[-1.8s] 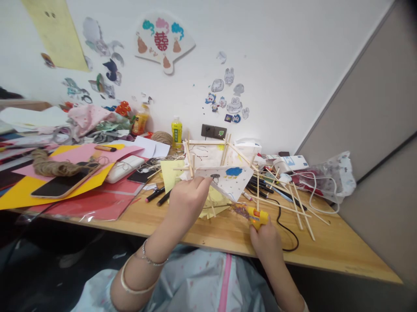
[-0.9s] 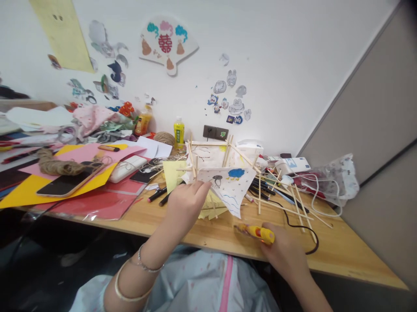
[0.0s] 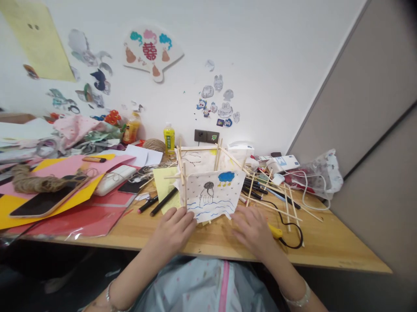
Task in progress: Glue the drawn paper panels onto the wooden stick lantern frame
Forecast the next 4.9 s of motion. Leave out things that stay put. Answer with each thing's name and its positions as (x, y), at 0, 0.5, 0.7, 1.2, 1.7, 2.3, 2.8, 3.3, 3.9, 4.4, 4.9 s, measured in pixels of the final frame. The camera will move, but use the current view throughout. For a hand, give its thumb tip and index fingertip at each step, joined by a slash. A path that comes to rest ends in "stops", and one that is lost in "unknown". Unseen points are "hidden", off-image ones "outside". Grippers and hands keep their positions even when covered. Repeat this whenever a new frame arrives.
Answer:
wooden stick lantern with drawn paper panels: (210, 182) (210, 183) (209, 183) (209, 182) (209, 182) (209, 182) (209, 183) (209, 181) (208, 181) (199, 184) (199, 184)
left hand: (193, 223)/(195, 224) (192, 221)/(190, 228) (195, 224)/(194, 227) (198, 223)/(202, 218) (195, 222)/(199, 217) (194, 224)/(190, 230) (193, 223)/(192, 226) (189, 211)/(183, 211) (189, 205)/(182, 212) (180, 205)/(171, 216) (179, 206)/(171, 216)
right hand: (236, 224)/(232, 216) (224, 220)/(219, 218) (219, 219)/(214, 216) (217, 220)/(211, 216) (220, 219)/(215, 217) (223, 216)/(221, 218) (236, 210)/(237, 205) (230, 207)/(231, 206) (232, 201)/(230, 200) (234, 194)/(232, 189) (233, 186)/(232, 187)

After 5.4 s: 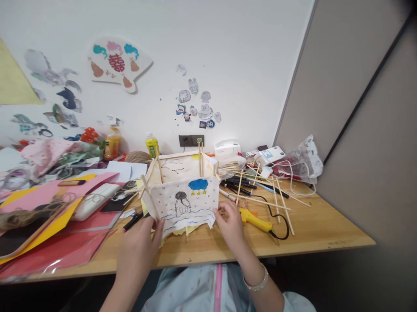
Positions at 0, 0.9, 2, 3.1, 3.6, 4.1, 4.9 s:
wooden stick lantern with drawn paper panels: (182, 192) (184, 193) (169, 194) (173, 192) stops
yellow hot glue gun: (255, 221) (255, 221) (245, 214) (249, 216) (265, 215) (252, 216) (238, 219)
left hand: (163, 220)/(156, 232) (214, 235)/(217, 224) (201, 238)/(207, 224) (208, 205)/(202, 211) (206, 206)/(205, 212) (212, 214)/(204, 217) (202, 215)/(202, 222)
right hand: (216, 209)/(217, 213) (217, 203)/(217, 206) (247, 212)/(252, 207) (251, 222)/(247, 216) (252, 215)/(250, 213) (241, 219)/(240, 220) (232, 225)/(230, 228)

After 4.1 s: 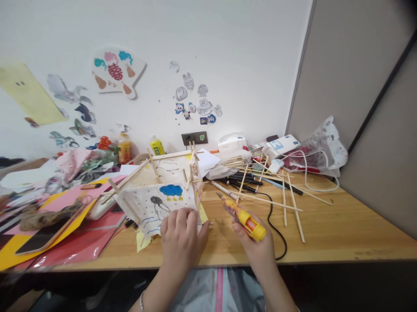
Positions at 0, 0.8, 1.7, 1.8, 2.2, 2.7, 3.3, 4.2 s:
yellow hot glue gun: (245, 220) (225, 224) (221, 223) (222, 224) (222, 228) (223, 232) (222, 236) (222, 237)
left hand: (204, 216)/(196, 219) (192, 217)/(192, 225) stops
right hand: (234, 222)/(235, 223) (219, 230)/(222, 231) (214, 228)/(223, 233) (216, 229)/(224, 233) (214, 232)/(225, 238) (216, 237)/(225, 242) (217, 241)/(222, 240) (216, 241)/(229, 247)

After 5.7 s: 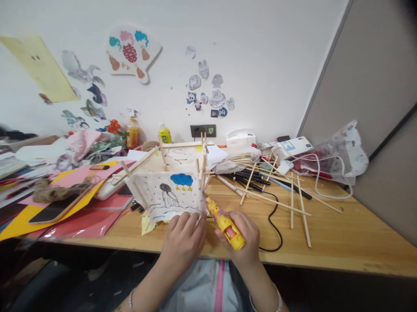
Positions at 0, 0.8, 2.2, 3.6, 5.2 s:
wooden stick lantern with drawn paper panels: (169, 182) (169, 182) (170, 182) (171, 179) (175, 189)
yellow hot glue gun: (225, 224) (225, 230) (225, 235) (240, 229) (269, 213)
left hand: (202, 224)/(206, 219) (204, 225)/(206, 220) (206, 233)/(205, 233) (205, 220)/(204, 216) (137, 198)/(136, 195)
right hand: (217, 228)/(223, 222) (219, 232)/(224, 230) (218, 238)/(229, 243) (234, 229)/(241, 238) (250, 208)/(252, 205)

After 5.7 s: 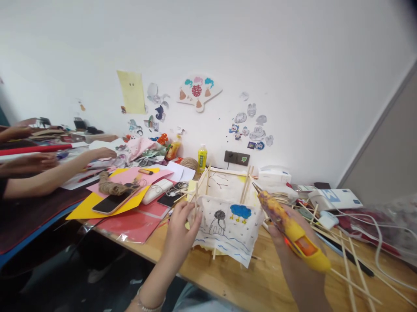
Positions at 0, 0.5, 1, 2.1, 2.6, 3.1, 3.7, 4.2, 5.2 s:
wooden stick lantern with drawn paper panels: (225, 214) (225, 215) (224, 214) (220, 218) (217, 217) (216, 217) (217, 217) stops
yellow hot glue gun: (293, 232) (290, 233) (273, 221) (263, 235) (256, 227) (250, 227) (248, 230) stops
left hand: (198, 213)/(196, 204) (207, 211)/(203, 207) (196, 222)/(195, 217) (205, 230)/(192, 215) (189, 230)/(191, 221) (187, 224)/(186, 224) (187, 224)/(189, 211) (188, 218)/(190, 211) (189, 215)/(190, 208)
right hand: (270, 222)/(273, 213) (268, 227)/(270, 219) (256, 221)/(260, 212) (250, 233)/(256, 225) (246, 225)/(249, 219) (238, 227)/(244, 224) (237, 231)/(242, 225) stops

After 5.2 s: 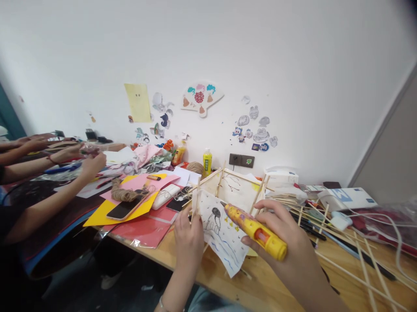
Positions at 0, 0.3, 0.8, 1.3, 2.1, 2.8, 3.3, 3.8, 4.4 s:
wooden stick lantern with drawn paper panels: (227, 218) (226, 217) (225, 216) (225, 216) (228, 216) (245, 213) (246, 208) (250, 209) (251, 207)
yellow hot glue gun: (255, 231) (255, 229) (254, 229) (252, 229) (279, 242) (298, 188) (302, 182) (302, 217) (303, 282)
left hand: (198, 219)/(198, 212) (191, 223)/(192, 225) (200, 215)/(199, 212) (195, 208)/(196, 209) (200, 214)/(200, 215) (218, 228)/(218, 229) (246, 235)/(247, 234) (256, 245)/(256, 254) (260, 252)/(263, 253)
right hand: (243, 234)/(252, 226) (243, 230)/(251, 224) (243, 230)/(251, 225) (242, 231)/(249, 227) (264, 247)/(263, 230) (282, 190)/(282, 186) (293, 183)/(294, 181) unknown

